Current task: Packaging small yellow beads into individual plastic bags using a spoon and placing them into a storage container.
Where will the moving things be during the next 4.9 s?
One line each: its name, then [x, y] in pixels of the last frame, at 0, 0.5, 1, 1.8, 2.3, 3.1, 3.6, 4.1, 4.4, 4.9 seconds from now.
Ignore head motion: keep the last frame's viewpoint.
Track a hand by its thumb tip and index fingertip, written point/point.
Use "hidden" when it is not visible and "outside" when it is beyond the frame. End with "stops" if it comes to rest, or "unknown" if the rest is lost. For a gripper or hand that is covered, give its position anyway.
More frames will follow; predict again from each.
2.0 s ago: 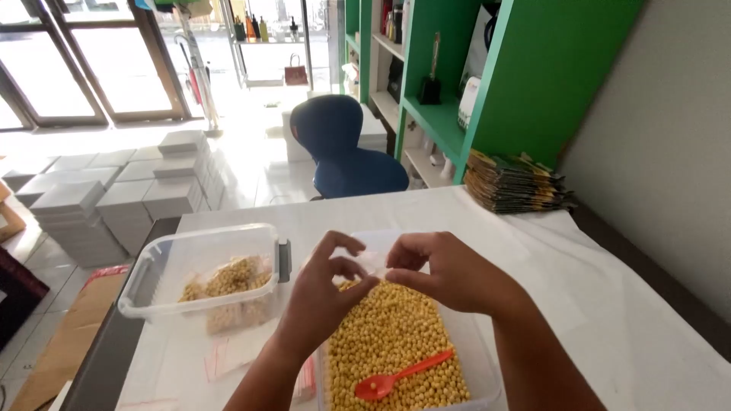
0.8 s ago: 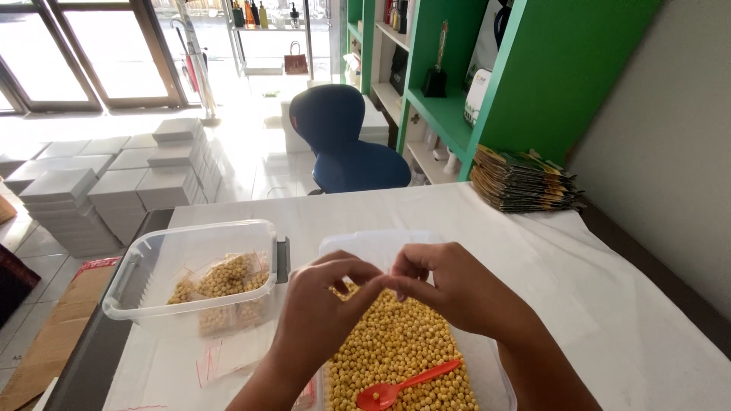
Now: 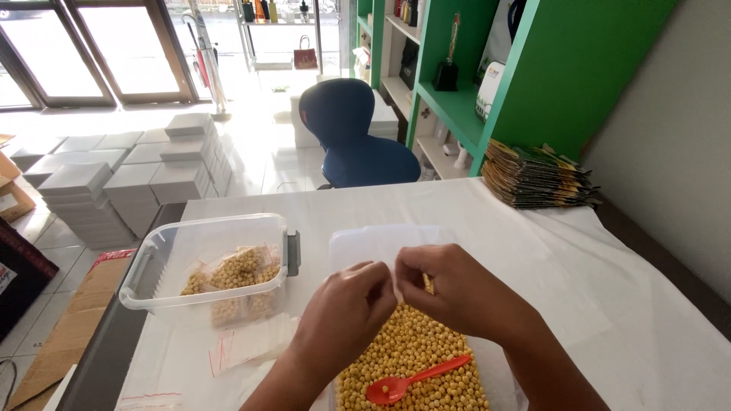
red plastic spoon: [412, 379] [412, 379] [412, 379] [412, 379] [412, 379] [410, 369] [405, 368] [461, 300] [461, 276] [457, 277]
small clear zip bag: [396, 290] [388, 288] [397, 273] [394, 288] [392, 296] [395, 280] [394, 278] [393, 291] stops
left hand: [396, 287]/[385, 306] [409, 297]/[403, 257] [403, 289]/[400, 251] [412, 304]/[411, 270] [415, 302]/[414, 277] [412, 292]/[397, 265] [411, 291]/[397, 259] [415, 309]/[405, 276] [418, 312]/[410, 282] [421, 315]/[409, 283]
right hand: [396, 286]/[403, 298] [404, 288]/[412, 287] [399, 273]/[394, 262] [398, 281]/[400, 278] [396, 289]/[386, 273] [430, 364]/[433, 378] [413, 360]/[413, 371] [468, 296]/[473, 314] [466, 273]/[463, 273] [463, 278]/[475, 280]

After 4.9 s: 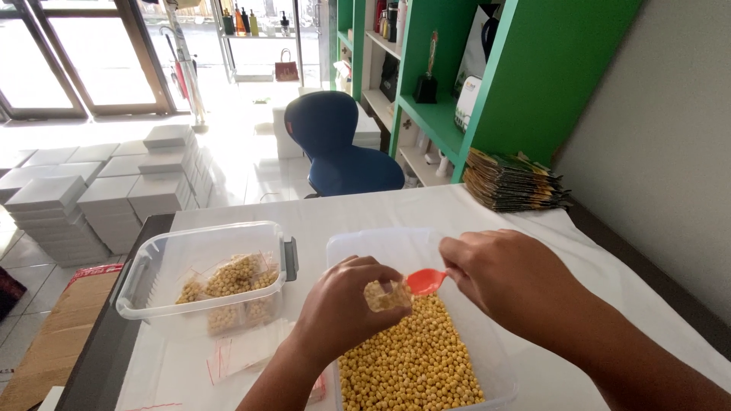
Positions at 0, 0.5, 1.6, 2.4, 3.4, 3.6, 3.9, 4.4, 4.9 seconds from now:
red plastic spoon: [445, 274] [429, 325] [453, 271] [450, 264] [439, 324] [459, 284] [448, 268] [447, 269] [452, 282]
small clear zip bag: [387, 296] [387, 272] [388, 295] stops
left hand: [413, 311]/[400, 282] [400, 278]/[392, 261] [406, 306]/[400, 278] [406, 296]/[396, 276] [409, 296]/[399, 276] [406, 304]/[398, 279] [406, 303]/[399, 278] [408, 304]/[399, 279] [404, 289]/[392, 277]
right hand: [450, 275]/[462, 276] [432, 320]/[435, 328] [459, 269]/[458, 275] [454, 271]/[470, 273] [444, 324]/[453, 326] [468, 286]/[478, 289] [455, 270]/[462, 276] [449, 272]/[464, 274] [464, 283]/[465, 289]

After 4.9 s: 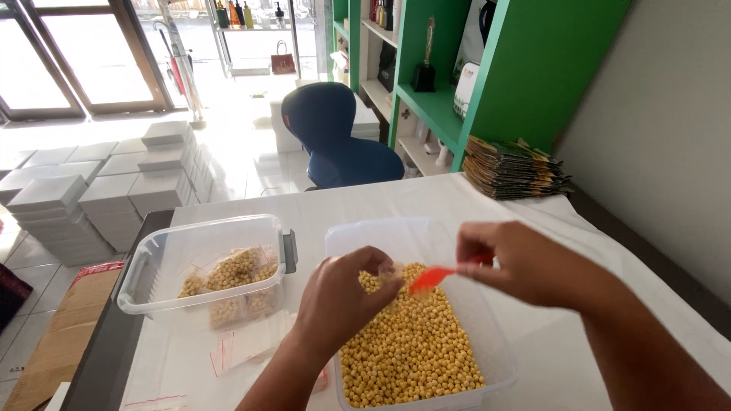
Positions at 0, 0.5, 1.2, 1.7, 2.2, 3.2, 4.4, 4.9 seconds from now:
red plastic spoon: [451, 271] [417, 360] stops
small clear zip bag: [385, 281] [389, 302] [395, 285] [397, 279] [399, 285] hidden hidden hidden
small clear zip bag: hidden hidden hidden hidden hidden hidden [334, 291] [411, 270]
left hand: [403, 279]/[391, 267] [412, 288]/[382, 286] [390, 263]/[386, 268] [392, 263]/[387, 268] [395, 271]/[395, 269] [213, 235]/[140, 196] [357, 277]/[361, 275] [413, 257]/[407, 249]
right hand: [463, 272]/[464, 277] [424, 342]/[416, 324] [405, 267]/[412, 273] [404, 264]/[405, 269] [391, 273]/[404, 281] [413, 316]/[412, 306] [404, 317]/[410, 298] [407, 263]/[419, 275]

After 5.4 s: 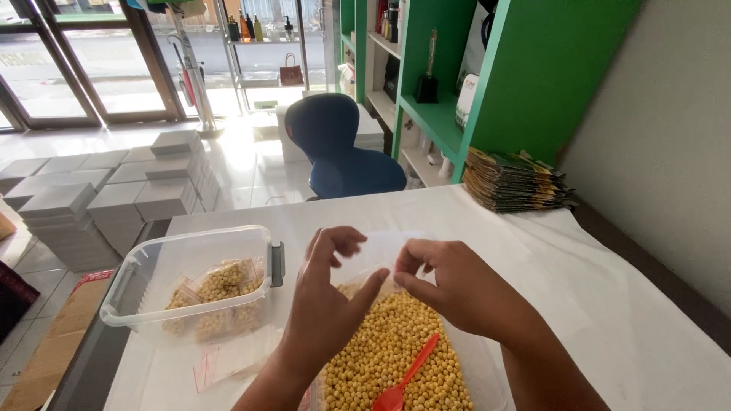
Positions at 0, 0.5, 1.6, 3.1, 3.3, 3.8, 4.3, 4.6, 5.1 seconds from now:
red plastic spoon: [404, 380] [404, 380] [404, 380] [404, 380] [404, 380] [404, 380] [391, 341] [389, 379] [453, 299]
small clear zip bag: [386, 280] [385, 282] [381, 278] [394, 287] [394, 295] [382, 275] [379, 272] [381, 275] [382, 293]
left hand: [384, 273]/[362, 244] [391, 270]/[384, 273] [381, 271]/[377, 286] [409, 305]/[400, 275] [405, 308]/[404, 282] [393, 287]/[386, 264] [389, 281]/[384, 265] [390, 284]/[386, 264] [398, 304]/[395, 280]
right hand: [393, 277]/[399, 286] [379, 275]/[399, 274] [383, 273]/[387, 280] [395, 282]/[398, 280] [379, 282]/[394, 280] [408, 350]/[396, 353] [403, 338]/[402, 348] [400, 366]/[395, 381] [460, 294]/[466, 306]

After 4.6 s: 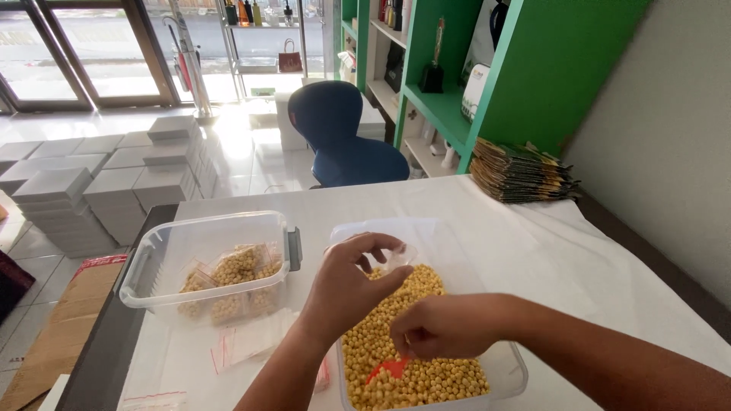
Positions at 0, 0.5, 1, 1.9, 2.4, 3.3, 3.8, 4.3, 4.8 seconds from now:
red plastic spoon: [404, 360] [472, 283] [468, 259] [417, 364] [477, 274] [466, 246] [428, 375] [458, 304] [459, 253]
small clear zip bag: [399, 259] [401, 276] [403, 284] [381, 239] [399, 278] [399, 277] [388, 255] [393, 268] [394, 279]
left hand: [409, 268]/[403, 248] [417, 287]/[413, 264] [423, 299]/[417, 270] [389, 240]/[388, 224] [420, 290]/[409, 264] [414, 281]/[408, 263] [397, 245]/[391, 240] [411, 276]/[401, 252] [417, 288]/[407, 267]
right hand: [416, 347]/[411, 361] [477, 278]/[483, 290] [475, 256]/[490, 267] [426, 358]/[426, 365] [484, 273]/[490, 284] [480, 251]/[488, 261] [432, 363]/[441, 376] [464, 304]/[470, 307] [468, 258]/[476, 265]

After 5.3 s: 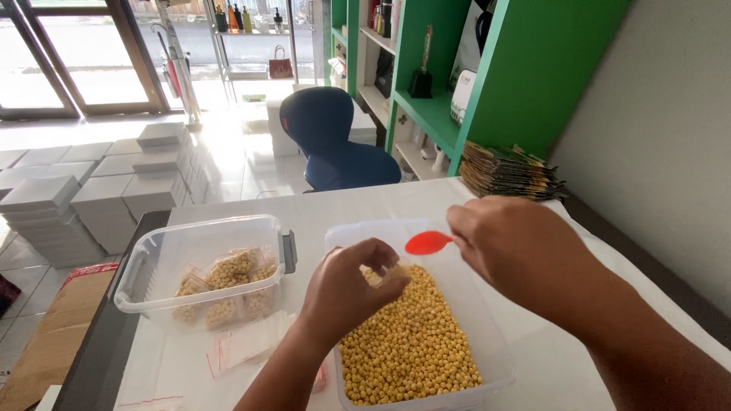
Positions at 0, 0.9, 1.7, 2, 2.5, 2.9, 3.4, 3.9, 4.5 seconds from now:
red plastic spoon: [450, 239] [423, 367] stops
small clear zip bag: [391, 277] [386, 291] [388, 269] [394, 269] [395, 276] [385, 261] [192, 273] hidden hidden
small clear zip bag: hidden hidden hidden hidden hidden hidden hidden [257, 341] [205, 312]
left hand: [406, 278]/[395, 267] [407, 271]/[382, 272] [387, 255]/[388, 254] [393, 259]/[390, 258] [392, 257]/[389, 260] [390, 263]/[375, 255] [189, 250]/[153, 210] [215, 377]/[217, 389] [206, 306]/[200, 295]
right hand: [458, 242]/[478, 254] [390, 275]/[396, 286] [400, 257]/[401, 259] [394, 260]/[398, 261] [390, 261]/[398, 264] [405, 247]/[413, 253] [406, 291]/[407, 289] [378, 314]/[387, 313] [381, 308]/[386, 305]

